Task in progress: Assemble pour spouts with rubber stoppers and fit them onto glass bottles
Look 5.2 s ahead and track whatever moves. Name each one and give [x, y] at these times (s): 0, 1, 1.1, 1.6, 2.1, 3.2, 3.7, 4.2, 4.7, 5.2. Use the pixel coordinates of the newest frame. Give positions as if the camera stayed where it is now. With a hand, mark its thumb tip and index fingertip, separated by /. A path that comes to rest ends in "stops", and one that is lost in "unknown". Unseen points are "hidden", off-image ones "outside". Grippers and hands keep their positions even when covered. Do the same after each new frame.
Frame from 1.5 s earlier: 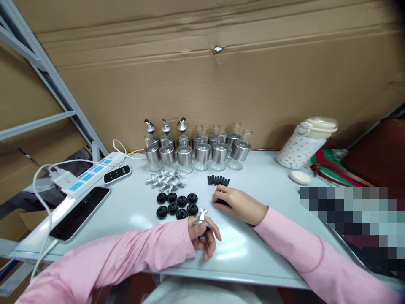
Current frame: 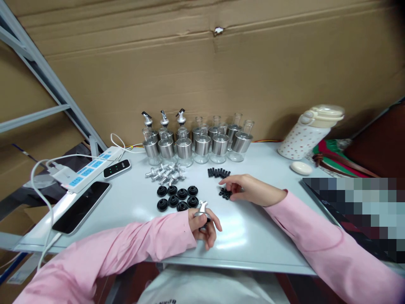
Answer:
silver pour spout: [202, 208] [202, 210] [203, 210] [202, 209] [202, 210] [211, 205] [210, 217] [211, 226] [204, 267] [203, 276]
black rubber stopper: [206, 221] [206, 223] [206, 223] [206, 223] [206, 223] [219, 202] [216, 213] [221, 226] [214, 267] [215, 278]
left hand: [203, 213]/[218, 230] [203, 216]/[218, 231] [204, 215]/[219, 231] [204, 216]/[219, 231] [204, 216]/[218, 231] [204, 203]/[216, 206] [209, 215]/[204, 227] [210, 221]/[200, 238] [203, 260]/[188, 279] [200, 264]/[182, 286]
right hand: [230, 198]/[219, 186] [227, 200]/[221, 192] [227, 201]/[221, 192] [224, 201]/[218, 194] [222, 200]/[219, 192] [216, 202]/[215, 204] [211, 213]/[219, 217] [218, 234]/[222, 232] [216, 283]/[221, 265] [216, 282]/[216, 265]

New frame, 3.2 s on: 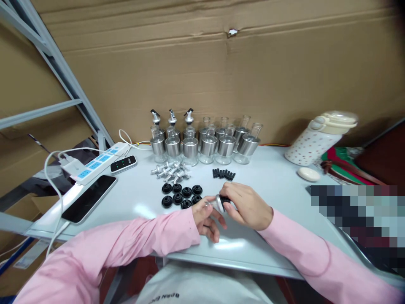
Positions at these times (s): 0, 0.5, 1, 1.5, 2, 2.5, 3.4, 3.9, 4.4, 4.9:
silver pour spout: [217, 204] [215, 215] [217, 224] [209, 263] [209, 271] [170, 174] hidden hidden hidden hidden
black rubber stopper: [225, 202] [222, 212] [227, 225] [219, 264] [220, 273] [224, 210] [208, 200] [198, 198] [196, 191] [196, 193]
left hand: [210, 202]/[221, 206] [216, 214]/[209, 225] [218, 219]/[205, 235] [209, 255]/[193, 274] [207, 259]/[188, 279] [171, 179]/[170, 181] [180, 224]/[188, 187] [180, 227]/[188, 186] [181, 225]/[189, 188] [180, 224]/[184, 198]
right hand: [223, 201]/[221, 203] [217, 211]/[225, 216] [225, 231]/[228, 230] [222, 278]/[225, 263] [221, 278]/[221, 262] [230, 213]/[228, 214] [213, 203]/[203, 190] [200, 206]/[192, 187] [195, 207]/[190, 183] [194, 211]/[190, 190]

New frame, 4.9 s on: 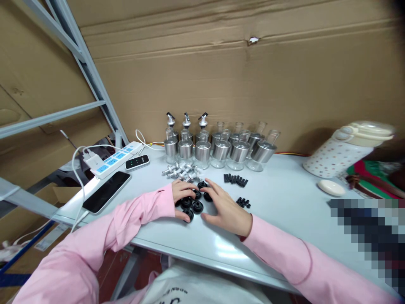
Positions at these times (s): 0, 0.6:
left hand: [191, 224]/[194, 200] [192, 220]/[200, 188]
right hand: [204, 214]/[201, 192] [198, 224]/[197, 184]

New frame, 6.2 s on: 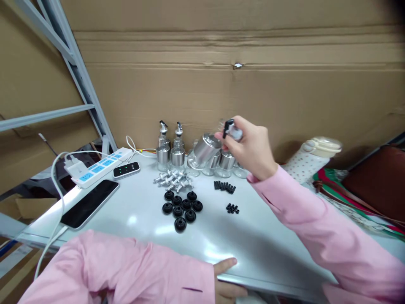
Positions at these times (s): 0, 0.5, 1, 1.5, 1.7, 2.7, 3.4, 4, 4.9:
glass bottle with steel sleeve: [206, 150] [197, 151] [196, 147] stops
silver pour spout: [235, 133] [208, 141] [207, 150] [223, 213] [218, 219] [220, 247] [216, 242] [217, 243] [220, 244]
black spout flip lid: [227, 127] [203, 137] [203, 147] [224, 207] [220, 216] hidden [219, 225] [231, 211] [242, 197]
right hand: [220, 134]/[225, 136] [201, 143]/[202, 142] [198, 151]/[198, 146] [210, 214]/[204, 197] [209, 225]/[208, 207] [220, 235]/[215, 233] [220, 236]/[219, 222] [231, 188]/[234, 198] [245, 194]/[243, 196]

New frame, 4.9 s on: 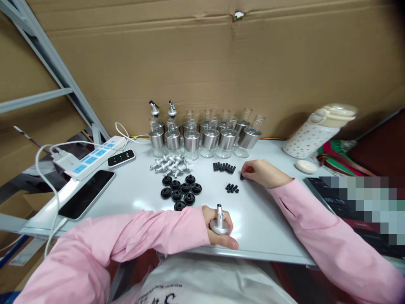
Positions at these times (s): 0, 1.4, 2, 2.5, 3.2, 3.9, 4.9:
silver pour spout: [219, 224] [219, 223] [219, 223] [218, 217] [216, 208] stops
black spout flip lid: [242, 177] [237, 173] [235, 170] [236, 170] [236, 170] [234, 171] [239, 169]
small black plug: [219, 206] [219, 205] [219, 205] [217, 200] hidden hidden [233, 182]
left hand: [242, 255]/[226, 236] [245, 254]/[226, 235] [245, 254]/[227, 235] [238, 237]/[227, 230] [237, 221]/[224, 218] [242, 231]/[225, 220] [242, 230]/[225, 219]
right hand: [245, 173]/[242, 175] [239, 171]/[235, 172] [237, 171]/[237, 172] [221, 189]/[221, 196] [214, 188]/[227, 201] [235, 174]/[232, 175] [234, 181]/[231, 184]

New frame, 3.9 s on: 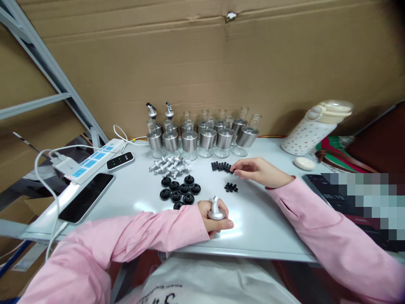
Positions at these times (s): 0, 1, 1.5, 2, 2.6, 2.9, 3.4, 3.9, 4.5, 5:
silver pour spout: [216, 210] [216, 209] [203, 194] [218, 196] [217, 196] [219, 197] [223, 237] [219, 264] [200, 236] [202, 215]
black rubber stopper: hidden hidden [209, 194] [227, 195] [221, 192] [223, 194] [235, 236] [231, 268] [215, 235] [212, 215]
left hand: [241, 230]/[224, 219] [241, 229]/[224, 218] [204, 191]/[216, 189] [218, 201]/[214, 196] [219, 201]/[215, 224] [219, 195]/[212, 221] [221, 226]/[190, 256] [220, 249]/[183, 275] [205, 246]/[185, 246] [203, 223]/[188, 214]
right hand: [233, 173]/[231, 174] [232, 180]/[230, 183] [221, 193]/[220, 185] [223, 196]/[230, 201] [218, 187]/[232, 200] [217, 188]/[232, 200] [235, 248]/[239, 243] [236, 293]/[225, 267] [231, 255]/[222, 242] [209, 210]/[211, 211]

